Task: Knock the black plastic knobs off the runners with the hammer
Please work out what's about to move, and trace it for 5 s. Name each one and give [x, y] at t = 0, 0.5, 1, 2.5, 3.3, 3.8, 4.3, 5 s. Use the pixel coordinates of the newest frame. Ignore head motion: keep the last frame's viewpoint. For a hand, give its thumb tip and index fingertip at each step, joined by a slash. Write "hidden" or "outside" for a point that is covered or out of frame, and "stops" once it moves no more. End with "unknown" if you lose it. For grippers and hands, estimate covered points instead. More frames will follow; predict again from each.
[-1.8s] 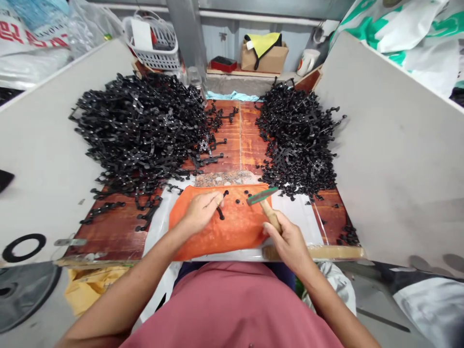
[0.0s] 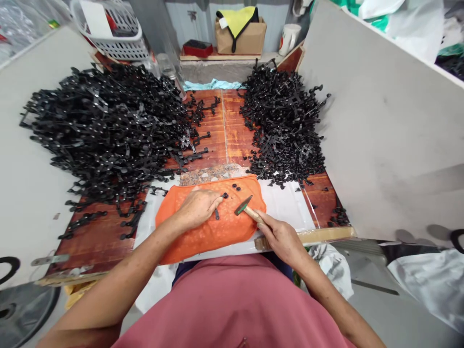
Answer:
hammer with wooden handle: [251, 213] [238, 193] [239, 190] [260, 209] [265, 193] [262, 205] [263, 205] [257, 185]
black plastic runner: [218, 207] [217, 208] [219, 209] [231, 185] [226, 195] [230, 193] stops
left hand: [225, 202]/[218, 213] [225, 201]/[219, 213] [227, 205]/[219, 216] [233, 182]/[230, 188] [228, 185]/[228, 189] [232, 181]/[231, 187] stops
right hand: [263, 227]/[256, 214] [255, 210]/[249, 192] [251, 208]/[245, 191] [265, 228]/[266, 231] [259, 211]/[257, 210] [266, 223]/[267, 227] [266, 223]/[268, 228] [272, 203]/[265, 188]

